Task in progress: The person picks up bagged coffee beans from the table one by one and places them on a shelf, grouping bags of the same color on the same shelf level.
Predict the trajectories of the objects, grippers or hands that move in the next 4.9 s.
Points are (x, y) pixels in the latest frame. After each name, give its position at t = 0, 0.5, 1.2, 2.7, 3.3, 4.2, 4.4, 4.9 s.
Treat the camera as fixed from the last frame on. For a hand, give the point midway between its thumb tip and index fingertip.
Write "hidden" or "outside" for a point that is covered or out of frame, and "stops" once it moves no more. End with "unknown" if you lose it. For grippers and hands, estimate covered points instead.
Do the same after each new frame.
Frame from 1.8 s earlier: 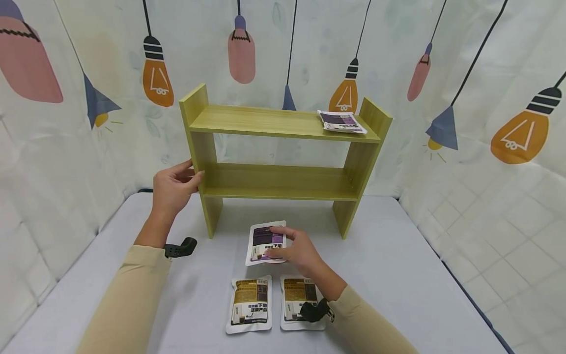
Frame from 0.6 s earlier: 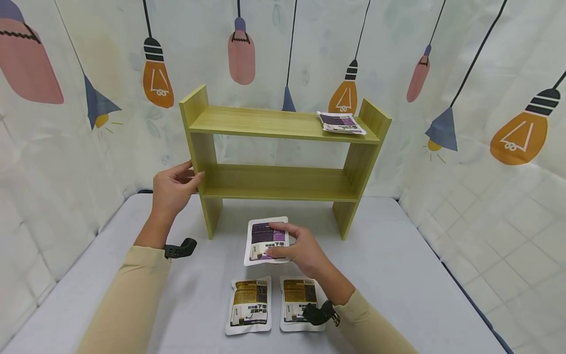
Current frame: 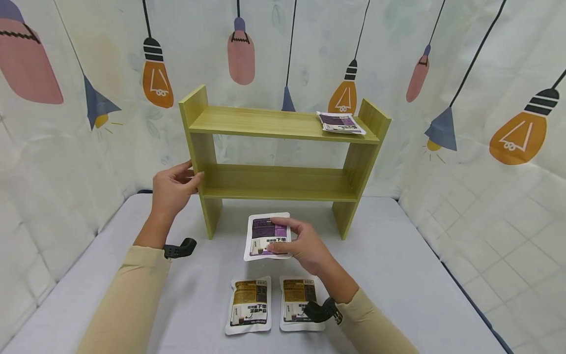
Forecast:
purple and white coffee bag: (268, 236) (267, 232) (267, 222) (260, 201) (255, 190) (250, 170) (248, 165) (241, 154)
right hand: (261, 236) (260, 232) (261, 222) (254, 200) (249, 188) (244, 168) (241, 162) (233, 152)

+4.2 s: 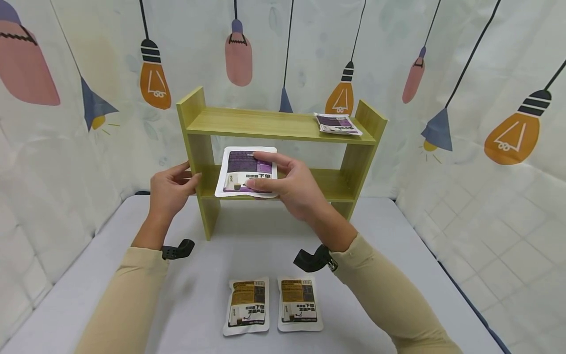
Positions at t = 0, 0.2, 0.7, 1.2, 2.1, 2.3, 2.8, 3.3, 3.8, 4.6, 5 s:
purple and white coffee bag: (248, 171) (245, 166) (239, 155) (232, 147) (229, 137) (228, 136) (226, 136) (226, 130) (225, 126) (227, 123) (226, 122)
right hand: (241, 169) (239, 163) (231, 152) (225, 144) (219, 136) (219, 136) (217, 137) (216, 132) (216, 130) stops

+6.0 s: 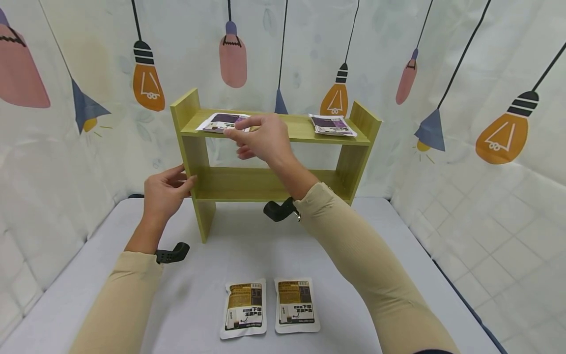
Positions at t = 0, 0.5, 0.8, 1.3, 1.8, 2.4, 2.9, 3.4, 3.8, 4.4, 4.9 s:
right hand: (218, 130) (224, 128) (222, 130) (221, 130) (220, 129) (223, 135) (233, 159) (248, 185) (256, 205) (275, 236) (282, 256)

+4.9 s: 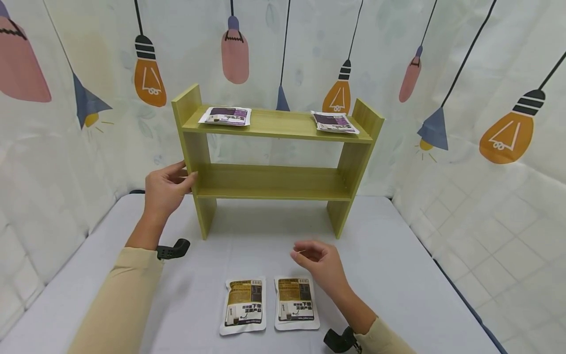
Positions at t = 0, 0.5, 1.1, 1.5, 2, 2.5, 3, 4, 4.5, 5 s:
right hand: (283, 254) (290, 268) (296, 281) (293, 293) (289, 297) (287, 298) (287, 299) (284, 299) stops

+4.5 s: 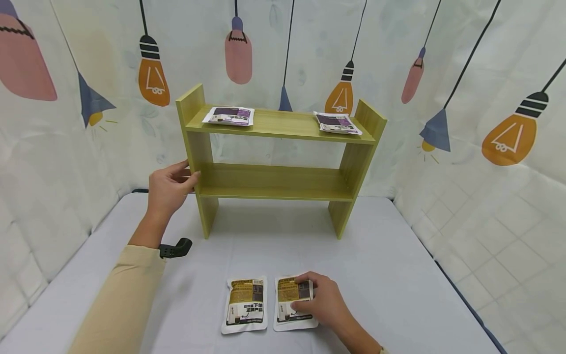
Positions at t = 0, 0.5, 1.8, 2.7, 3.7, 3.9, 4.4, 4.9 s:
yellow-brown and white coffee bag: (294, 302) (294, 299) (297, 279) (301, 260) (304, 244) (305, 240) (308, 231) (310, 223)
right hand: (284, 300) (282, 298) (287, 278) (292, 257) (298, 240) (299, 237) (303, 228) (305, 220)

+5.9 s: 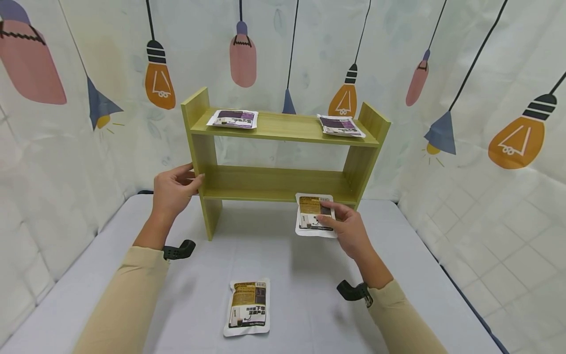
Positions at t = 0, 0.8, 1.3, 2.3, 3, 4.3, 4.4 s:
yellow-brown and white coffee bag: (316, 214) (317, 207) (316, 206) (317, 202) (318, 199) (317, 193) (316, 192)

